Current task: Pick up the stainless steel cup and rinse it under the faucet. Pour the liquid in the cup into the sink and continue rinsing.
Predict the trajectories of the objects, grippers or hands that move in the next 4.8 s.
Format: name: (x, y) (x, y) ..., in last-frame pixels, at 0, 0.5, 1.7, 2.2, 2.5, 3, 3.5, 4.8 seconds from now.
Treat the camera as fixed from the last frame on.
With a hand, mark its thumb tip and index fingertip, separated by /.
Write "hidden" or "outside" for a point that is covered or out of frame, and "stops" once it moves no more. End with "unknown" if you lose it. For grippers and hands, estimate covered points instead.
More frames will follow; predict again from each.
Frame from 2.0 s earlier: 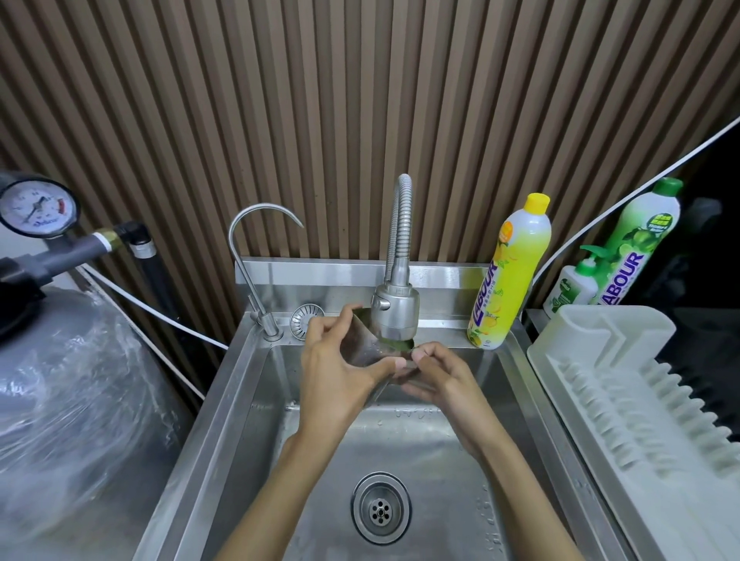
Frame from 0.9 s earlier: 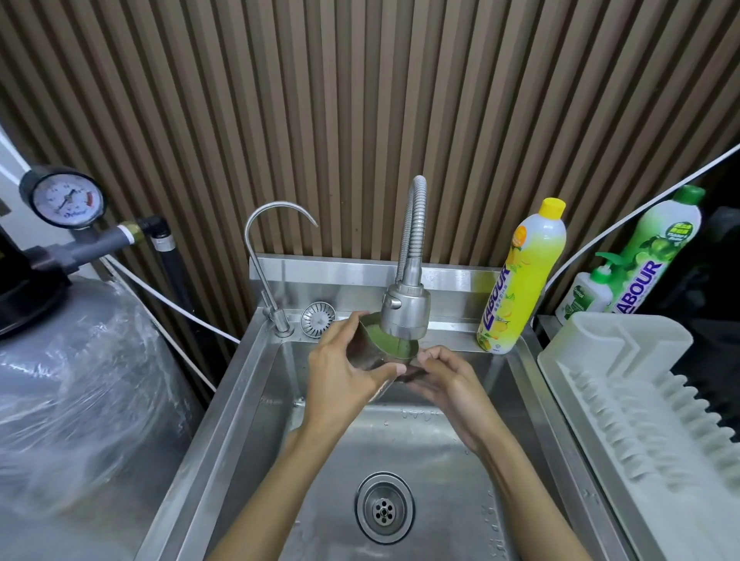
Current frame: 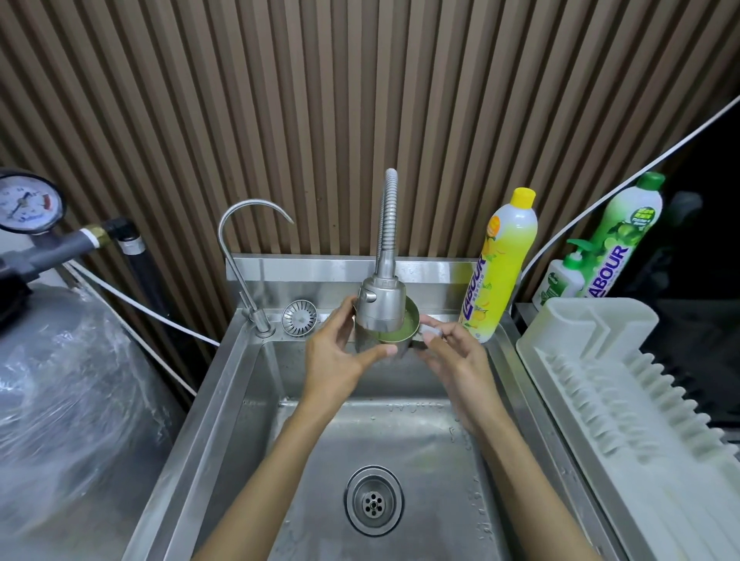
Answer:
stainless steel cup: (387, 333) (364, 380) (362, 369) (375, 355) (383, 352) (395, 339) (383, 366) (392, 368)
left hand: (398, 354)/(362, 295) (389, 358)/(363, 342) (374, 374)/(354, 336) (372, 398)/(362, 384) (361, 400)/(361, 384) (370, 391)/(374, 379) (400, 399)/(385, 369) (406, 382)/(385, 339)
right hand: (418, 333)/(424, 341) (401, 351)/(409, 365) (393, 345)/(405, 359) (383, 350)/(385, 344) (384, 356)/(375, 348) (393, 372)/(382, 361) (409, 365)/(422, 366) (419, 348)/(436, 360)

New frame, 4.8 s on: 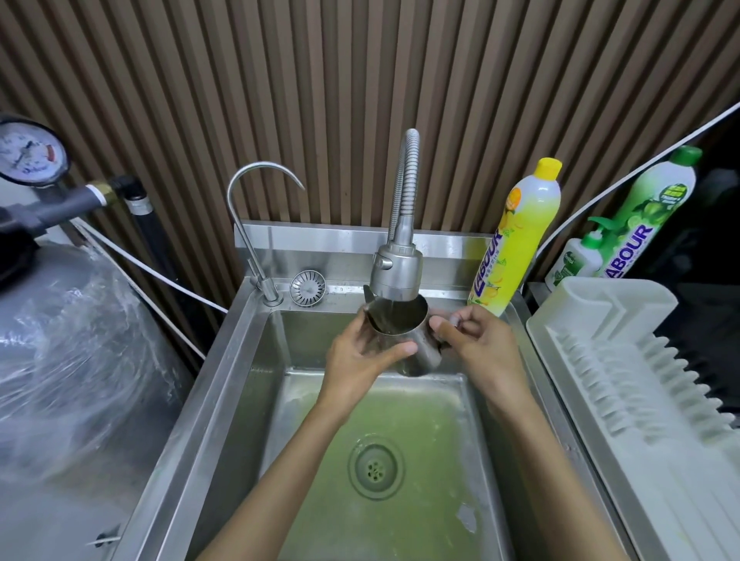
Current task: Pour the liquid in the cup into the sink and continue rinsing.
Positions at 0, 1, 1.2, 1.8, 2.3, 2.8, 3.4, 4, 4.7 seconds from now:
stainless steel cup: (404, 338) (398, 316) (390, 313) (410, 354) (374, 319) (414, 351) (370, 320) (404, 326) (397, 361)
left hand: (417, 352)/(397, 309) (421, 343)/(390, 292) (410, 335)/(374, 268) (424, 360)/(400, 325) (400, 344)/(364, 273) (430, 359)/(399, 327) (393, 344)/(362, 283) (417, 351)/(396, 305) (414, 351)/(390, 328)
right hand: (432, 319)/(449, 332) (435, 312)/(449, 318) (424, 319)/(433, 327) (432, 325)/(449, 343) (416, 325)/(418, 329) (439, 317)/(452, 333) (411, 331)/(410, 337) (435, 316)/(444, 324) (430, 323)/(438, 335)

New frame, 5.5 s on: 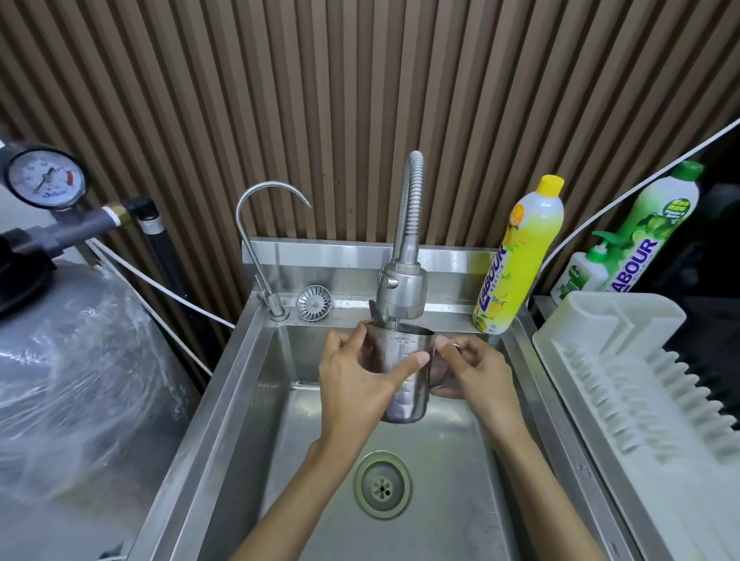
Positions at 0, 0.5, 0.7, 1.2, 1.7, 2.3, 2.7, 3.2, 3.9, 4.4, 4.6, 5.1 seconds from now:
stainless steel cup: (400, 374) (399, 334) (384, 334) (413, 374) (391, 334) (422, 369) (395, 331) (397, 376) (380, 349) (427, 377) (421, 344) (380, 348)
left hand: (429, 357)/(388, 329) (418, 366)/(381, 308) (407, 357)/(377, 290) (428, 363)/(403, 349) (416, 357)/(381, 292) (429, 366)/(412, 356) (419, 358)/(384, 290) (416, 342)/(391, 351) (427, 354)/(366, 303) (430, 366)/(421, 351) (426, 368)/(407, 317) (415, 355)/(373, 304)
right hand: (438, 340)/(437, 352) (440, 338)/(451, 343) (423, 345)/(424, 351) (439, 332)/(452, 346) (432, 344)/(438, 350) (439, 333)/(462, 353) (424, 347)/(437, 356) (430, 334)/(446, 361) (426, 343)/(421, 352) (442, 334)/(463, 356) (449, 337)/(463, 350) (417, 356)/(408, 362)

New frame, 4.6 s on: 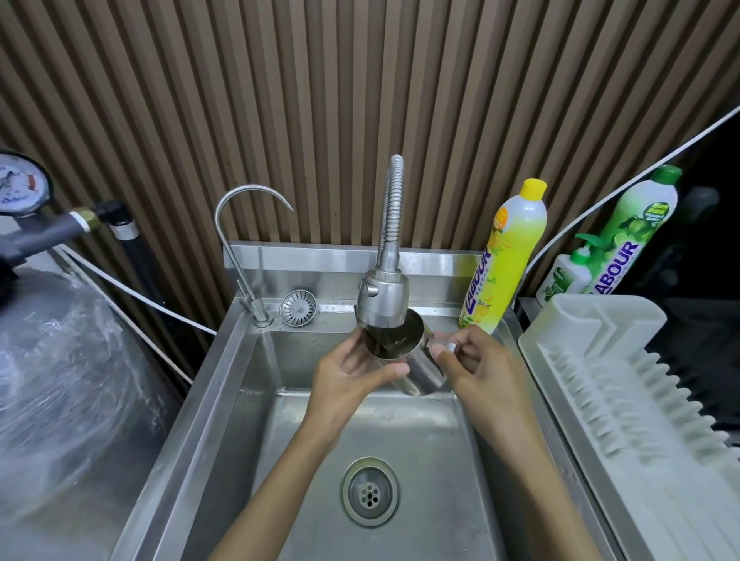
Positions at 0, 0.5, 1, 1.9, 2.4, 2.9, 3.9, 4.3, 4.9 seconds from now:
stainless steel cup: (404, 352) (362, 356) (406, 390) (376, 396) (378, 341) (364, 386) (361, 377) (400, 365) (358, 360)
left hand: (409, 376)/(389, 324) (397, 363)/(354, 312) (404, 387)/(390, 366) (393, 369)/(374, 359) (397, 363)/(371, 315) (388, 369)/(353, 348) (386, 363)/(355, 342) (401, 385)/(387, 342) (391, 357)/(351, 309)
right hand: (431, 344)/(445, 358) (401, 363)/(391, 370) (424, 355)/(439, 374) (415, 358)/(415, 372) (422, 339)/(424, 344) (405, 357)/(401, 367) (403, 349)/(405, 359) (424, 345)/(437, 355) (405, 351)/(402, 354)

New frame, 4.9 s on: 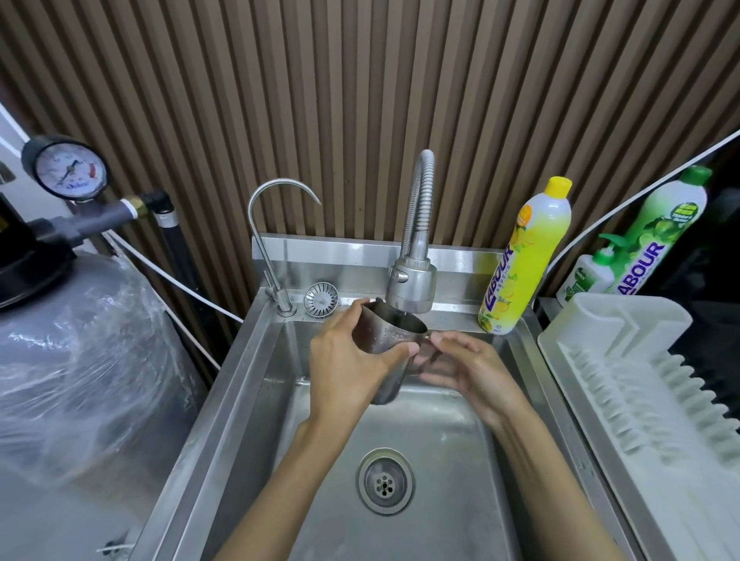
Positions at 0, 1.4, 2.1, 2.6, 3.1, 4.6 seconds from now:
stainless steel cup: (385, 345) (435, 355) (386, 350) (431, 345) (395, 321) (405, 359)
left hand: (417, 342)/(379, 296) (426, 358)/(416, 331) (416, 328)/(379, 313) (426, 361)/(416, 326) (425, 332)/(386, 275) (409, 332)/(401, 326)
right hand: (430, 338)/(426, 341) (450, 321)/(473, 339) (423, 329)/(421, 339) (450, 325)/(472, 337) (430, 323)/(436, 332) (435, 330)/(452, 350)

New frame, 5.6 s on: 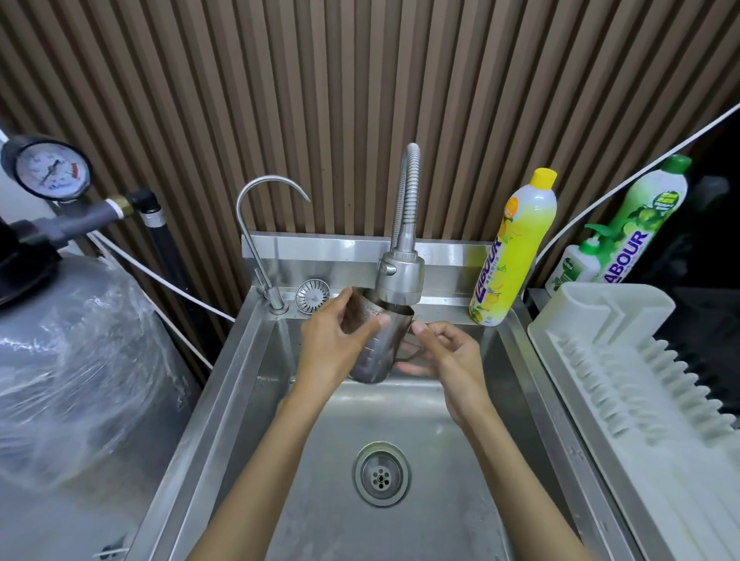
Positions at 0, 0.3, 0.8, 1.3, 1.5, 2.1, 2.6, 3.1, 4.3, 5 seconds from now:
stainless steel cup: (377, 335) (407, 355) (400, 307) (395, 355) (414, 354) (379, 334) (417, 356) (383, 315) (375, 324) (418, 319)
left hand: (397, 321)/(375, 301) (395, 338)/(392, 328) (409, 317)/(362, 274) (391, 334)/(383, 315) (411, 355)/(400, 326) (405, 332)/(372, 285) (409, 361)/(402, 337) (407, 333)/(379, 273) (406, 327)/(364, 273) (416, 340)/(397, 298)
right hand: (412, 326)/(419, 341) (427, 318)/(446, 337) (439, 287)/(452, 295) (423, 322)/(441, 340) (435, 322)/(456, 339) (414, 327)/(418, 335) (431, 324)/(452, 339) (420, 318)/(429, 323) (412, 318)/(419, 328) (444, 304)/(462, 313)

